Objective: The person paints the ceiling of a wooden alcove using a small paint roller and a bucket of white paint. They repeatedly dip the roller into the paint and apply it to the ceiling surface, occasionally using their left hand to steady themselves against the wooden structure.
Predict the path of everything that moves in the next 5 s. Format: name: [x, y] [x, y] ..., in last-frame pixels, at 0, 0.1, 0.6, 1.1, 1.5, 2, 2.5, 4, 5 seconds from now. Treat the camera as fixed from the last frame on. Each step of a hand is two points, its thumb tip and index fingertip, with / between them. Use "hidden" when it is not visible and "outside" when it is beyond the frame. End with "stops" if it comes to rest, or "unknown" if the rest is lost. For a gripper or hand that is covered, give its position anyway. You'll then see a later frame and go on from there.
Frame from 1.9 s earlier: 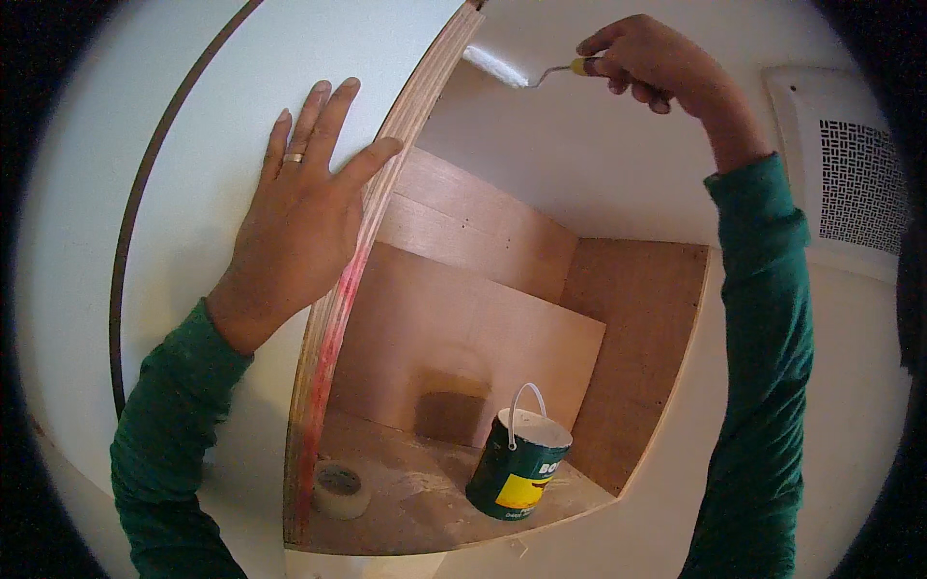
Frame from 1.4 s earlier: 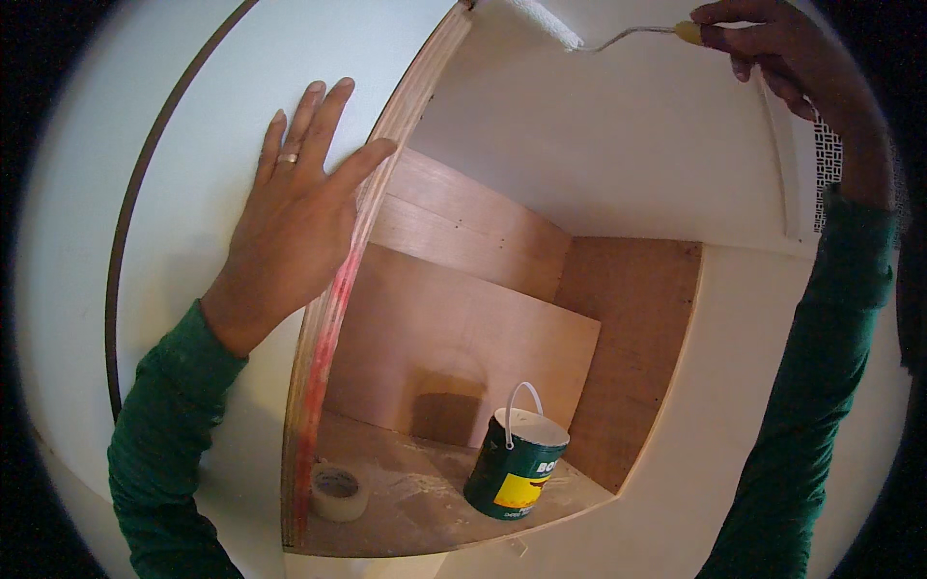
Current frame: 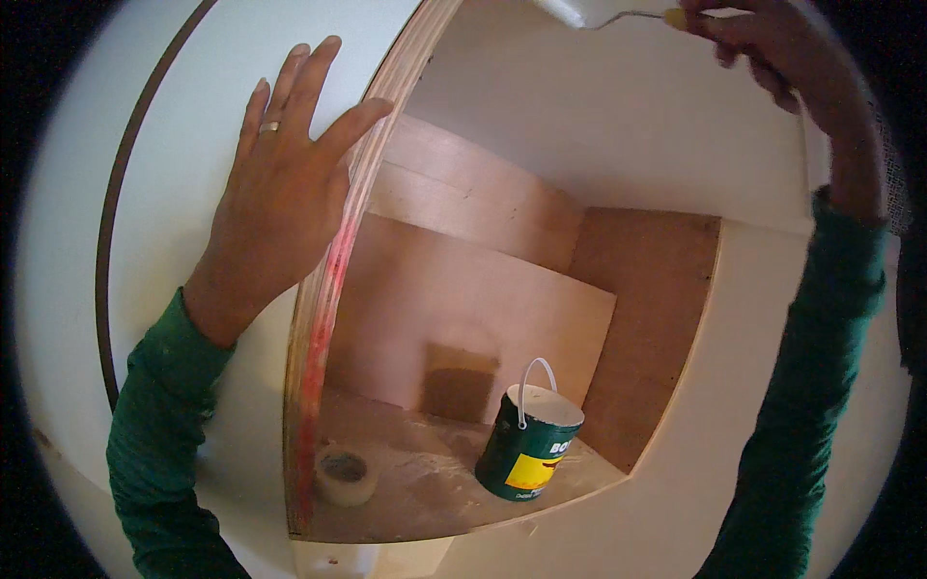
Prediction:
small paint roller with yellow handle: [614, 19] [593, 38] [602, 28] [671, 33] [556, 72] [727, 48] [627, 97] [644, 125] [796, 284]
left hand: [318, 147]/[374, 96] [320, 149]/[376, 98] [331, 146]/[382, 97] [324, 141]/[378, 95] [336, 143]/[381, 99] [331, 138]/[371, 93] [337, 142]/[388, 98] [315, 149]/[363, 106] [321, 145]/[362, 99]
right hand: [690, 20]/[704, 24] [642, 33]/[647, 29] [660, 31]/[655, 29] [758, 63]/[749, 49] [599, 72]/[591, 65] [799, 83]/[798, 90] [657, 108]/[648, 101] [674, 139]/[668, 139] [820, 389]/[836, 358]

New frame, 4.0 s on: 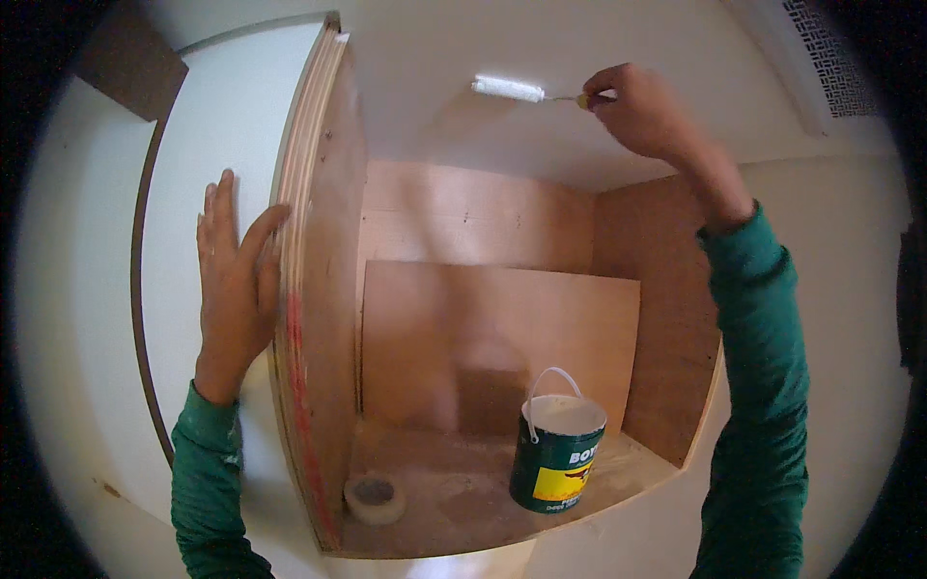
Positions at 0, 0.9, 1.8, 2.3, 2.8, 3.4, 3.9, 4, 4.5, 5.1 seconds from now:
small paint roller with yellow handle: [553, 98] [800, 215] [679, 454] [701, 439] [801, 382] hidden hidden hidden hidden hidden
left hand: [244, 256]/[264, 209] [246, 253]/[260, 206] [226, 254]/[226, 216] unknown
right hand: [589, 99]/[588, 102] [857, 342]/[871, 295] [655, 514]/[662, 503] [678, 510]/[682, 499] [788, 462]/[790, 448] unknown

